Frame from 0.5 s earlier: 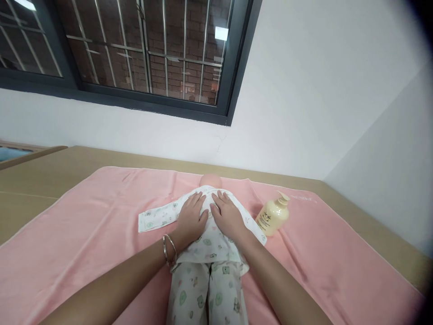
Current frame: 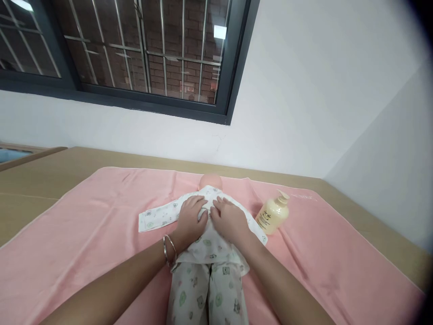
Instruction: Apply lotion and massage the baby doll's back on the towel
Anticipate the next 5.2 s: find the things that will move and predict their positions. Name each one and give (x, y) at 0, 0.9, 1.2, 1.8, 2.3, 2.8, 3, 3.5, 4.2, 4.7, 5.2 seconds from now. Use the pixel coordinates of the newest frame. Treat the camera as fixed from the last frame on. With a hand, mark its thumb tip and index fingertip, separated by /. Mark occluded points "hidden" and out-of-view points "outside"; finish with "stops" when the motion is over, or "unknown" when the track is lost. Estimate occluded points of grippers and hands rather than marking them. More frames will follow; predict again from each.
left hand: (204, 210)/(208, 202) (204, 207)/(201, 196) (204, 207)/(201, 195) (205, 207)/(204, 194) (205, 210)/(206, 200) (203, 209)/(205, 203) (204, 208)/(204, 196) (203, 209)/(202, 198) (206, 211)/(206, 209) (205, 210)/(205, 212) (203, 210)/(205, 213)
right hand: (214, 208)/(212, 204) (216, 206)/(216, 194) (216, 206)/(216, 193) (215, 205)/(217, 193) (215, 210)/(212, 201) (214, 215)/(210, 204) (216, 205)/(215, 193) (213, 209)/(214, 198) (216, 210)/(215, 210) (214, 210)/(217, 196) (214, 210)/(216, 200)

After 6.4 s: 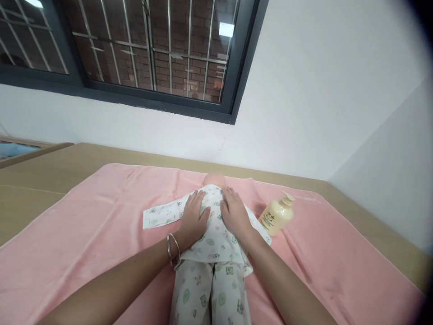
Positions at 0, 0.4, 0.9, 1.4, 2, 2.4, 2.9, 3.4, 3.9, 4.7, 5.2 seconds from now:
baby doll in white patterned pajamas: (212, 233) (212, 234) (212, 233) (211, 233) (216, 231) (212, 217) stops
left hand: (207, 207)/(207, 192) (204, 205)/(205, 192) (204, 205)/(205, 192) (207, 207)/(205, 192) (221, 194)/(217, 177) (259, 170)/(261, 171) (264, 168)/(275, 176) (252, 174)/(263, 180) (218, 184)/(232, 187) (213, 187)/(228, 187) (218, 196)/(224, 181)
right hand: (224, 201)/(223, 188) (212, 208)/(210, 195) (212, 208)/(213, 193) (212, 206)/(210, 196) (231, 208)/(219, 196) (278, 190)/(275, 179) (266, 198)/(273, 181) (263, 201)/(268, 182) (267, 197)/(272, 183) (216, 218)/(213, 192) (216, 243)/(223, 201)

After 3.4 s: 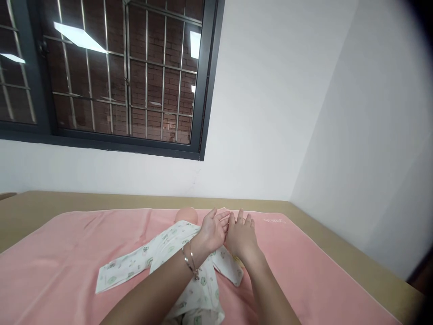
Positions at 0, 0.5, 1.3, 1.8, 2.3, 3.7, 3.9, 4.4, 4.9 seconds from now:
baby doll in white patterned pajamas: (180, 262) (180, 262) (180, 262) (180, 262) (180, 262) (177, 283) stops
left hand: (218, 208)/(230, 211) (185, 222)/(200, 224) (179, 226)/(194, 224) (180, 235)/(189, 219) (178, 240)/(194, 224) (177, 242)/(184, 233) (180, 245)/(185, 235) (178, 250)/(185, 240) (180, 252)/(187, 241)
right hand: (231, 233)/(234, 213) (233, 229)/(237, 214) (181, 259)/(179, 232) (173, 285)/(183, 239) (174, 308)/(190, 251) (184, 250)/(182, 233) (188, 249)/(188, 235) (188, 252)/(194, 235) (189, 251)/(192, 236)

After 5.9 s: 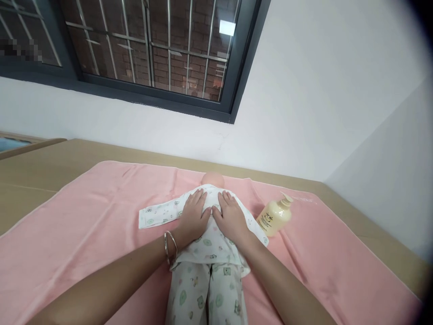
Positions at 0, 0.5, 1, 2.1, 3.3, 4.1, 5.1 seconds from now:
baby doll in white patterned pajamas: (210, 233) (209, 234) (210, 234) (209, 234) (211, 227) (205, 223) (205, 223)
left hand: (208, 207)/(209, 194) (207, 208)/(210, 200) (208, 210)/(212, 204) (199, 205)/(202, 191) (210, 194)/(208, 181) (266, 173)/(280, 179) (263, 179)/(275, 186)
right hand: (215, 207)/(219, 193) (215, 211)/(216, 201) (215, 212)/(216, 199) (205, 221)/(202, 202) (277, 201)/(279, 185) (286, 196)/(283, 190) (276, 207)/(274, 199)

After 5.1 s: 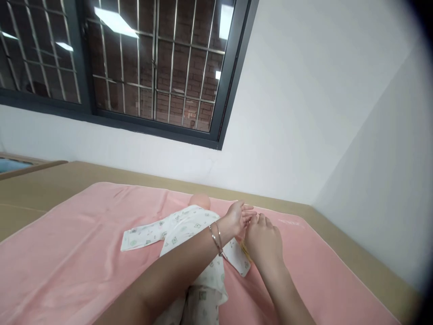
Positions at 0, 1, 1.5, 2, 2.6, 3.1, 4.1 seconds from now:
baby doll in white patterned pajamas: (190, 242) (190, 242) (190, 242) (190, 242) (190, 254) stops
left hand: (244, 201)/(254, 207) (191, 209)/(201, 201) unknown
right hand: (254, 228)/(254, 220) (185, 260)/(198, 223) (162, 289)/(173, 253) (245, 234)/(241, 204) (189, 231)/(186, 217) (192, 230)/(195, 217) (197, 225)/(205, 213)

